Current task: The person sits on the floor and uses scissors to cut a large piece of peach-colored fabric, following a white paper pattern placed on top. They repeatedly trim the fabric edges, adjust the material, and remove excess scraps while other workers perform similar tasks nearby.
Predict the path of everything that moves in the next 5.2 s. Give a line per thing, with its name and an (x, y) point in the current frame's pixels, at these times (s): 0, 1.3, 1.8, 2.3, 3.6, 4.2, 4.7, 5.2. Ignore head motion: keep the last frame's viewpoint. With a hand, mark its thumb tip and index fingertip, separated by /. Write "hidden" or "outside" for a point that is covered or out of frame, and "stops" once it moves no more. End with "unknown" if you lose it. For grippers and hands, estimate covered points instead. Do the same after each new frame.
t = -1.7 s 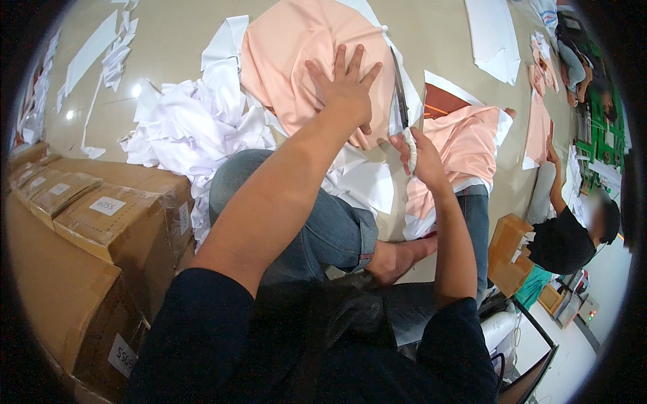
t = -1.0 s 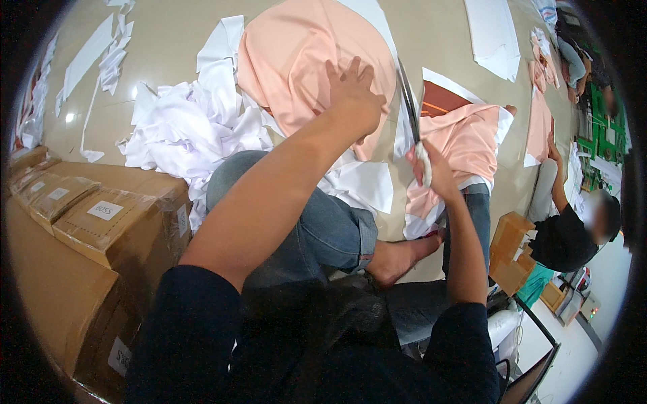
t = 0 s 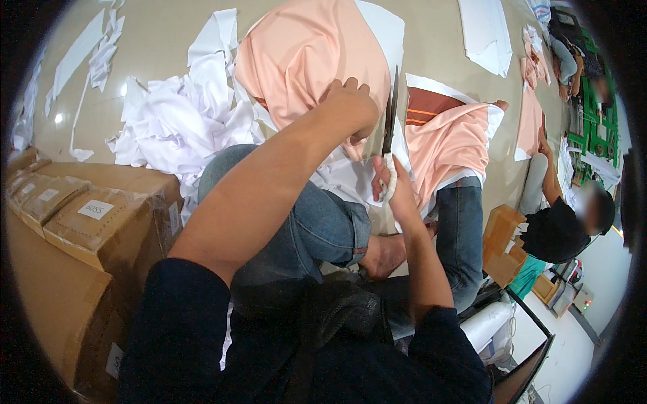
large scissors with white handles: (388, 143) (403, 89) (390, 65) (413, 106) (390, 115) (392, 106) (391, 108) (388, 102)
peach fabric panel with brown stripe: (311, 63) (311, 62) (311, 62) (313, 71) (316, 78) stops
left hand: (349, 140)/(358, 117) (350, 143)/(362, 129) (350, 142)/(358, 120) (344, 55)/(325, 27) (351, 88)/(350, 89) (353, 93)/(353, 91) stops
right hand: (375, 156)/(375, 165) (394, 100)/(398, 108) (376, 73)/(385, 89) (398, 123)/(406, 132) (375, 128)/(382, 141) (373, 122)/(388, 132) (374, 129)/(393, 136) (371, 114)/(381, 127)

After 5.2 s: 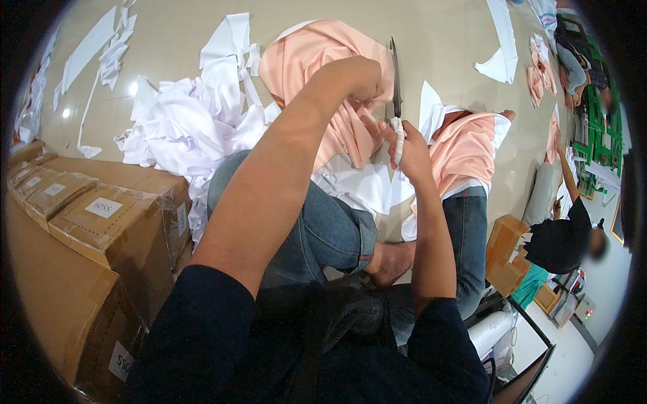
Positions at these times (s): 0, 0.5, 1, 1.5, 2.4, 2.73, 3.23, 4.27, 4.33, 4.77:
large scissors with white handles: (397, 111) (398, 118) (424, 199) (395, 202) (397, 156) (402, 135) (412, 99) (417, 65) (417, 69) (428, 158)
peach fabric panel with brown stripe: (326, 86) (327, 84) (353, 68) (326, 35) (321, 47) (319, 42) (318, 43) (319, 44) (318, 43) (328, 39)
left hand: (361, 104)/(362, 100) (372, 103)/(367, 97) (373, 93)/(382, 84) (313, 49)/(299, 2) (352, 98)/(361, 40) (354, 94)/(362, 37) (355, 93)/(362, 38) (351, 85)/(362, 38) (352, 85)/(362, 37) (376, 94)/(381, 64)
right hand: (380, 122)/(390, 135) (382, 129)/(388, 142) (420, 205)/(408, 215) (389, 217)/(382, 219) (383, 164)/(380, 177) (387, 140)/(387, 155) (401, 104)/(394, 123) (404, 69)/(405, 91) (404, 71)/(405, 92) (420, 163)/(414, 171)

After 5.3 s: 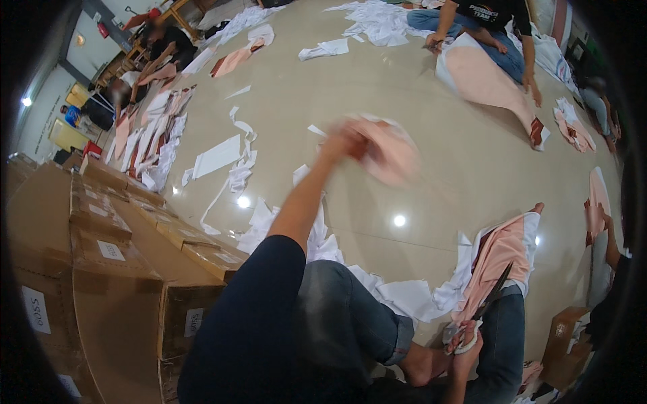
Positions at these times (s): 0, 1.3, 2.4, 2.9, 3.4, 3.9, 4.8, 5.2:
large scissors with white handles: (479, 313) (505, 317) (481, 311) (445, 307) (447, 306) (448, 306) (447, 271) (457, 254)
peach fabric panel with brown stripe: (495, 263) (495, 263) (359, 167) (375, 188) (383, 209) (381, 212) (373, 212) (375, 213)
left hand: (348, 147)/(353, 143) (373, 237)/(383, 216) (380, 193)/(362, 171) (414, 252)/(414, 224) (417, 282)/(424, 265) (418, 288)/(420, 277) (411, 283)/(412, 278) (413, 283)/(413, 279)
right hand: (472, 323)/(463, 326) (502, 325)/(483, 323) (473, 315)/(461, 319) (433, 320)/(432, 326) (435, 320)/(438, 322) (430, 325)/(442, 327) (436, 281)/(438, 290) (448, 267)/(450, 276)

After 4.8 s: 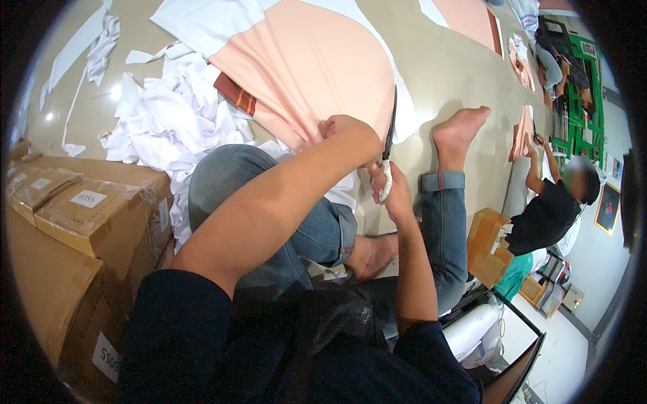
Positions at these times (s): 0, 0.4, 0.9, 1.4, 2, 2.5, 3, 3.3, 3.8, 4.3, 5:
large scissors with white handles: (387, 149) (398, 132) (410, 113) (411, 94) (408, 77) (408, 127) (383, 198) (368, 184) (373, 152) (366, 155) (379, 138)
peach fabric panel with brown stripe: (301, 66) (302, 67) (306, 68) (305, 69) (311, 64) (361, 41) (360, 43) (347, 46) (324, 46) (320, 48) (314, 48)
left hand: (346, 163)/(344, 156) (348, 162)/(344, 156) (346, 162)/(344, 157) (348, 163)/(344, 157) (362, 134)/(350, 129) (365, 44)/outside (354, 139)/(350, 87) (347, 145)/(344, 125) (341, 138)/(337, 140) (336, 138)/(333, 139) (334, 138)/(330, 139)
right hand: (376, 161)/(374, 171) (388, 145)/(386, 155) (402, 132)/(409, 136) (404, 112)/(411, 111) (405, 100)/(411, 91) (395, 141)/(401, 148) (373, 218)/(371, 219) (361, 197)/(351, 202) (370, 161)/(348, 173) (356, 162)/(343, 176) (371, 143)/(356, 161)

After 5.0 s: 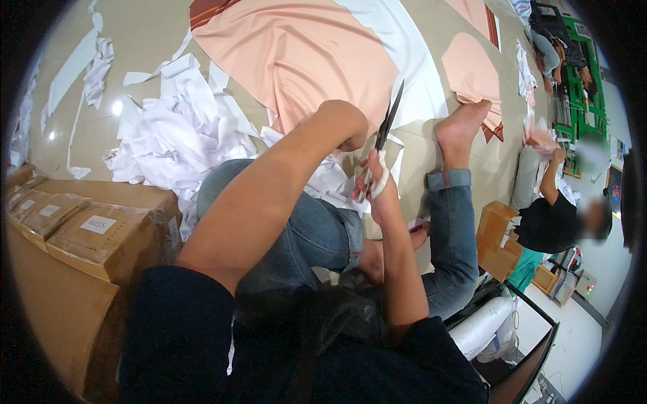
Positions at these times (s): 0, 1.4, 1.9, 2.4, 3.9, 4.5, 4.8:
large scissors with white handles: (381, 141) (383, 114) (397, 105) (411, 201) (386, 136) (369, 81) (359, 50)
peach fabric panel with brown stripe: (308, 59) (309, 57) (308, 59) (305, 92) (300, 92) (299, 87) (299, 85)
left hand: (337, 144)/(333, 145) (348, 147)/(340, 140) (342, 144)/(345, 141) (349, 190)/(345, 178) (353, 194)/(355, 173) (352, 191)/(347, 174) (354, 192)/(344, 174)
right hand: (373, 148)/(360, 165) (370, 114)/(360, 131) (389, 109)/(384, 125) (410, 223)/(403, 221) (381, 160)/(384, 160) (360, 92)/(370, 106) (353, 63)/(361, 82)

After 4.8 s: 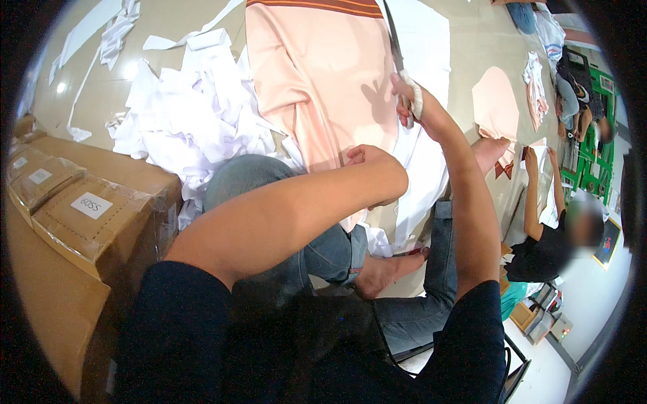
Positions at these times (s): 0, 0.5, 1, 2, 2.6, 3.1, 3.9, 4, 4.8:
large scissors with white handles: (400, 66) (392, 32) (387, 23) (411, 212) (398, 183) (407, 166) (427, 118) (425, 119) (437, 97)
peach fabric panel with brown stripe: (329, 86) (326, 80) (324, 79) (349, 63) (345, 66) stops
left hand: (364, 206)/(356, 186) (362, 207)/(353, 187) (360, 203)/(353, 186) (356, 97)/(367, 58) (374, 108)/(392, 75) stops
right hand: (392, 78)/(394, 97) (382, 40)/(388, 62) (376, 24)/(380, 49) (408, 218)/(392, 221) (392, 196)/(376, 203) (396, 179)/(386, 188) (416, 121)/(408, 139) (415, 120)/(408, 138) (427, 98)/(421, 117)

